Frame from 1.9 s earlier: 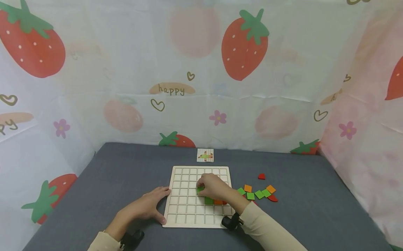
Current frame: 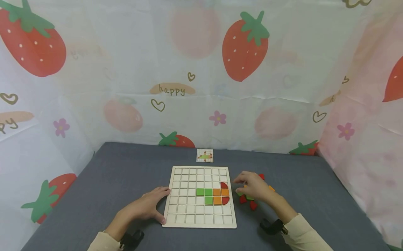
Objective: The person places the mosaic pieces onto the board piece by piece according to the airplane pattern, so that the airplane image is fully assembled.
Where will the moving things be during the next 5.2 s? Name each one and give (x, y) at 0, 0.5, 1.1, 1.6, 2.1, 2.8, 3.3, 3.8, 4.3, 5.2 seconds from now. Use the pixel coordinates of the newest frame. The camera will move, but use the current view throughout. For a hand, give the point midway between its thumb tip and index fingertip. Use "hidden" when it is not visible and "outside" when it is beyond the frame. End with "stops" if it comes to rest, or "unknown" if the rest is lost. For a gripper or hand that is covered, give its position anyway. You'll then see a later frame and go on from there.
green square tile: (258, 194) (258, 194) (259, 194) (259, 194) (257, 191) (237, 189) (217, 192) (204, 194) (200, 197) (200, 198)
right hand: (230, 183) (246, 189) (248, 192) (249, 192) (247, 190) (227, 187) (210, 190) (197, 192) (194, 195) (194, 196)

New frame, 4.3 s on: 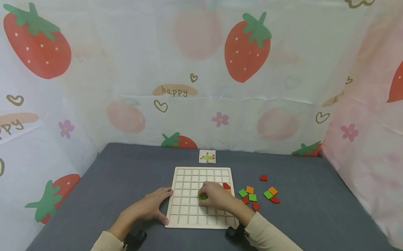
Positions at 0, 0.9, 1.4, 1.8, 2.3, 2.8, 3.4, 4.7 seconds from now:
right hand: (197, 196) (197, 197) (206, 190) (228, 185) (250, 190) (256, 192) (259, 192) (256, 193)

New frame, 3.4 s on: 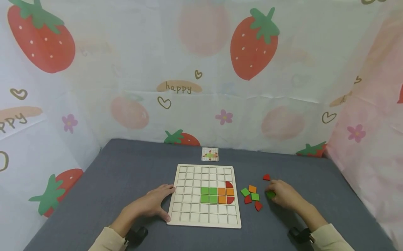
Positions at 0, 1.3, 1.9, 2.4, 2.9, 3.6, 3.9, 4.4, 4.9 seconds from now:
green square tile: (271, 195) (269, 195) (258, 193) (241, 196) (227, 193) (208, 191) (201, 193) (197, 193) (198, 192)
right hand: (262, 191) (259, 193) (246, 191) (233, 192) (220, 189) (202, 189) (197, 189) (193, 191) (193, 190)

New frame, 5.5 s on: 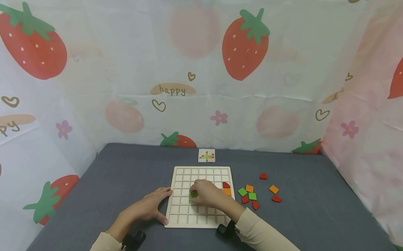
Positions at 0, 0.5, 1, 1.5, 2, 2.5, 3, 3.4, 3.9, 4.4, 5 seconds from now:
right hand: (190, 194) (190, 196) (190, 196) (191, 196) (190, 196) (190, 196) (191, 191) (191, 188) (192, 186) (217, 185) (242, 191)

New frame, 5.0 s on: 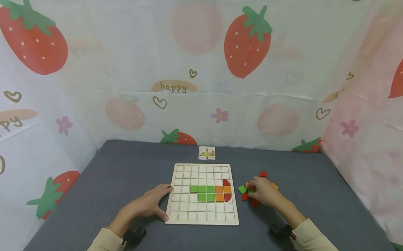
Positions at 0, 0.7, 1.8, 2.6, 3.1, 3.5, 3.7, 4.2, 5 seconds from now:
green square tile: (252, 191) (252, 191) (247, 190) (220, 184) (206, 187) (199, 190) (196, 191) (193, 194) (193, 195)
right hand: (242, 189) (244, 191) (238, 187) (213, 182) (199, 186) (194, 187) (192, 188) (190, 193) (190, 193)

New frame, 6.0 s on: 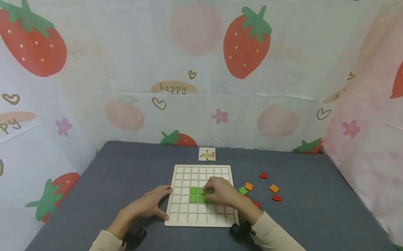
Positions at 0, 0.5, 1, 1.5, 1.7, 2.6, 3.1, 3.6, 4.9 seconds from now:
green square tile: (243, 190) (243, 190) (242, 190) (241, 189) (242, 188) (241, 189) (241, 189) (242, 186) (218, 185)
right hand: (201, 190) (222, 187) (233, 186) (235, 186) (234, 186) (235, 186) (235, 185) (234, 184) (212, 183)

